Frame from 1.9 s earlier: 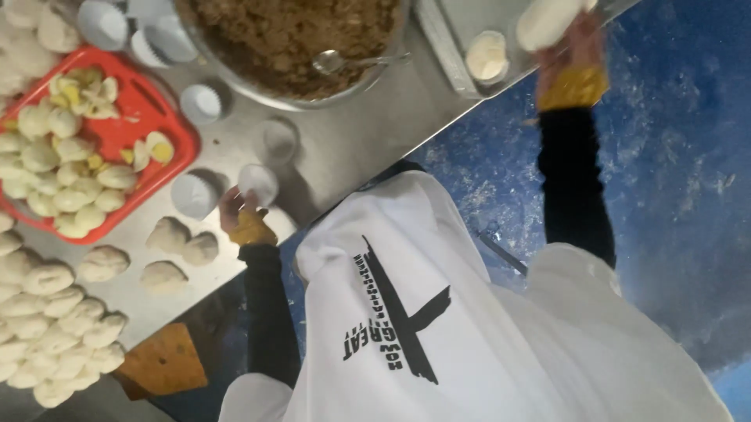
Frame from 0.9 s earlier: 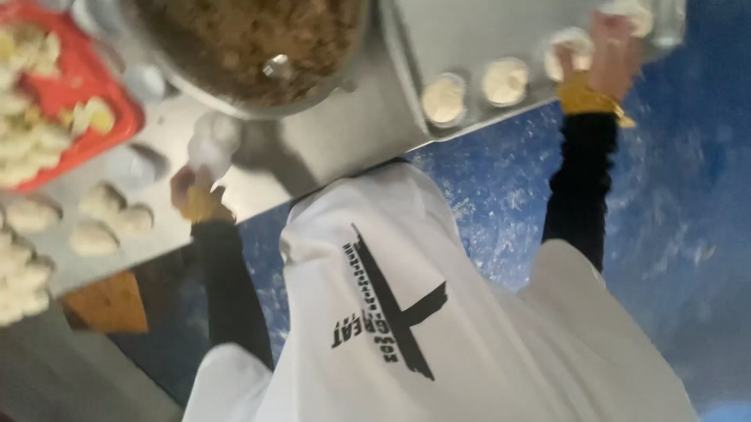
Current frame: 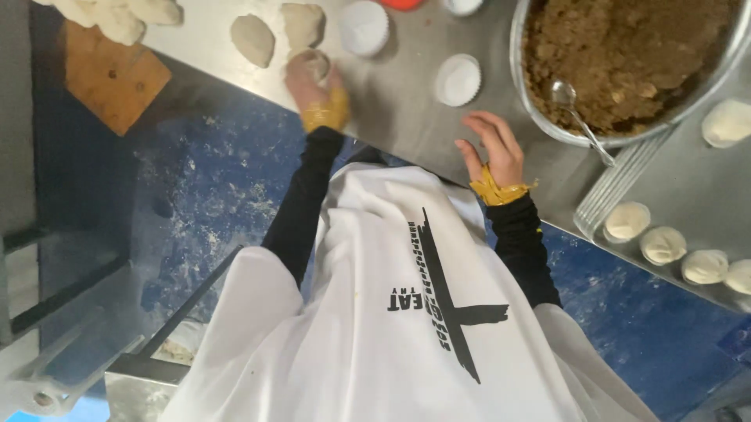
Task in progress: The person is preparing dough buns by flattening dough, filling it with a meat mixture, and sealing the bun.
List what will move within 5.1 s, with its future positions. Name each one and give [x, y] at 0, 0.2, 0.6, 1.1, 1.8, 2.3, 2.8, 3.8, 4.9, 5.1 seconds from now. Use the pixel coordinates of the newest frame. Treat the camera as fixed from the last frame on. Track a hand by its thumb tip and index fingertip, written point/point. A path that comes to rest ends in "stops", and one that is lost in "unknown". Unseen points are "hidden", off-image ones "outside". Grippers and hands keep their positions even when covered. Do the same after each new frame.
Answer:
piece of dough: [311, 66] [313, 62] [353, 67] [427, 78] [464, 91] [472, 66] [478, 60] [467, 58] [461, 100] [460, 94]
left hand: [334, 64]/[313, 52] [301, 61]/[288, 59] [342, 70]/[337, 54] [420, 80]/[430, 67] [460, 93]/[467, 67] [442, 64]/[481, 67] [431, 50]/[482, 53] [433, 31]/[486, 50] [460, 123]/[472, 100] [450, 82]/[472, 80]
right hand: [458, 140]/[466, 118] [397, 121]/[399, 100] [356, 78]/[360, 51] [433, 67]/[432, 49] [485, 92]/[488, 73] [420, 143]/[469, 73] [416, 150]/[458, 65] [433, 133]/[492, 40] [461, 161]/[484, 75] [429, 161]/[470, 68]

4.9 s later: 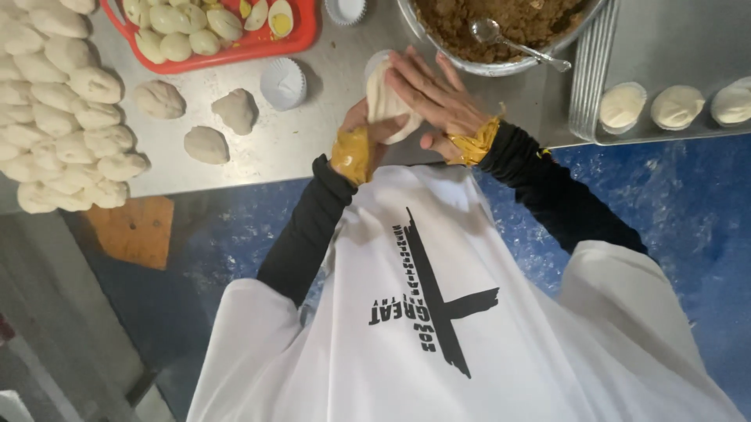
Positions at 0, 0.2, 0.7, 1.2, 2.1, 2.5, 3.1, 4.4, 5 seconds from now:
piece of dough: [391, 103] [387, 100] [389, 79] [383, 87] [415, 114] [403, 109] [393, 101] [418, 110] [413, 119]
left hand: [402, 123]/[403, 95] [371, 96]/[393, 80] [322, 94]/[381, 79] [367, 81]/[383, 72] [414, 131]/[421, 119] [380, 122]/[394, 83] [368, 90]/[402, 86] [377, 79]/[419, 76] [414, 117]/[407, 83]
right hand: [415, 158]/[395, 74] [389, 174]/[380, 76] [360, 202]/[355, 104] [397, 160]/[405, 72] [414, 116]/[414, 72] [417, 102]/[421, 82] [386, 147]/[403, 57] [408, 163]/[410, 77] [435, 115]/[438, 97]

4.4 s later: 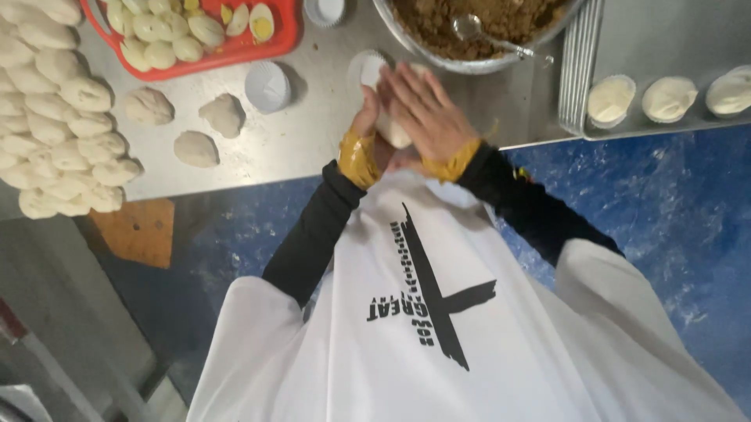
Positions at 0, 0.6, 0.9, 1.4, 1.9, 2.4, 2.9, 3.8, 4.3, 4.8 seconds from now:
piece of dough: [397, 115] [392, 124] [410, 121] [414, 106] [403, 113] [379, 120] [354, 129] [380, 99] [386, 92] [380, 97]
left hand: [354, 86]/[398, 80] [392, 123]/[387, 87] [379, 117]/[411, 95] [399, 101]/[398, 81] [397, 117]/[402, 101] [370, 116]/[382, 107] [356, 137]/[351, 116] [378, 110]/[378, 90] [379, 100]/[382, 80] [372, 107]/[375, 85]
right hand: [388, 168]/[387, 83] [413, 119]/[415, 102] [426, 105]/[426, 81] [421, 117]/[430, 89] [437, 97]/[460, 57] [522, 44]/[522, 31] [544, 30]/outside [530, 42]/[517, 27] [553, 1]/[556, 0] [533, 16]/outside

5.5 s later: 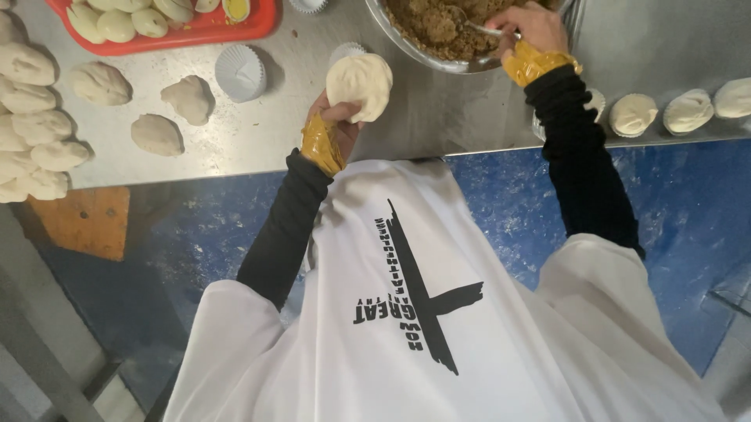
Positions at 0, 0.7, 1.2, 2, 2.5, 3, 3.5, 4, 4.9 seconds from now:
piece of dough: [359, 87] [389, 47] [383, 46] outside [419, 27] [414, 28] [355, 53] [345, 68] [416, 5]
metal spoon: [472, 26] [481, 29] [468, 29] [486, 7] [473, 27] [469, 24] outside [456, 22] outside
left hand: [354, 106]/[355, 77] [381, 68]/[383, 42] [378, 61]/[381, 28] outside [419, 33]/[419, 9] [415, 39]/[412, 14] [358, 65]/[351, 34] [349, 80]/[339, 48] outside
right hand: [512, 28]/[497, 24] [509, 39]/[498, 31] [501, 39]/[487, 31] [510, 49]/[503, 20] [510, 70]/[498, 40] [506, 52]/[496, 34] [494, 19]/[493, 8] [486, 28]/[471, 13] [504, 31]/[496, 12]

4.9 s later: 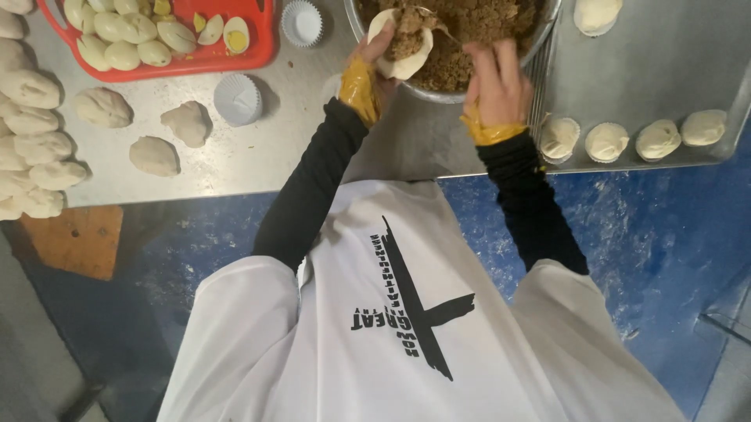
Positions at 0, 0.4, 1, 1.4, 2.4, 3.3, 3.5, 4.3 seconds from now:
piece of dough: [400, 43] [404, 41] [392, 52] [392, 49] [352, 93] [206, 172] [201, 179] [193, 164]
metal spoon: [448, 34] [447, 53] [461, 50] [453, 47] [459, 58] [465, 65] stops
left hand: [384, 30]/[396, 22] [404, 35]/[405, 19] [395, 55]/[392, 30] [394, 51]/[387, 30] [347, 92]/[347, 72] [203, 175]/[198, 151] [198, 182]/[196, 158] [189, 164]/[188, 142]
right hand: [480, 66]/[472, 50] [474, 86]/[466, 67] [493, 88]/[484, 74] [478, 92]/[472, 76] [450, 78]/[451, 73] [238, 43]/[238, 20] [250, 39]/[246, 22] [245, 42]/[242, 26]

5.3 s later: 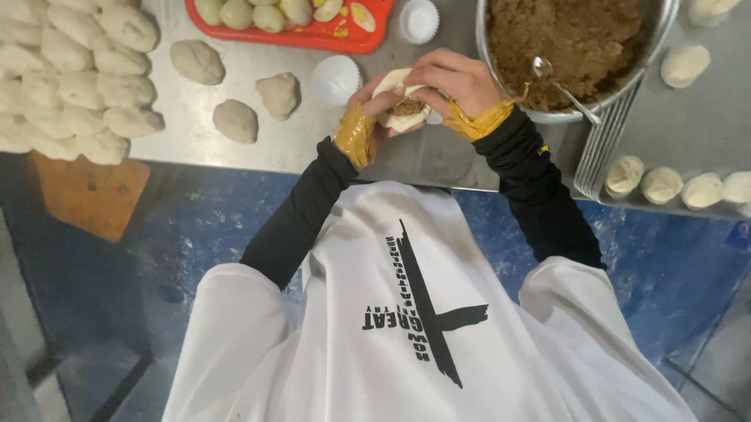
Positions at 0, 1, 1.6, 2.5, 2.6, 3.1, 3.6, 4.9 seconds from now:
piece of dough: [401, 100] [485, 108] [476, 111] [478, 121] [476, 120] [467, 125] [476, 107] [464, 102]
left hand: [396, 89]/[408, 70] [473, 103]/[487, 84] [480, 115]/[488, 79] [486, 126]/[494, 93] [482, 124]/[490, 92] [473, 127]/[485, 105] [479, 117]/[472, 48] [467, 111]/[468, 85]
right hand: [415, 93]/[414, 78] [496, 132]/[491, 118] [494, 116]/[491, 96] [498, 127]/[500, 108] [490, 131]/[499, 115] [482, 128]/[482, 106] [488, 123]/[499, 111] [473, 116]/[482, 100]

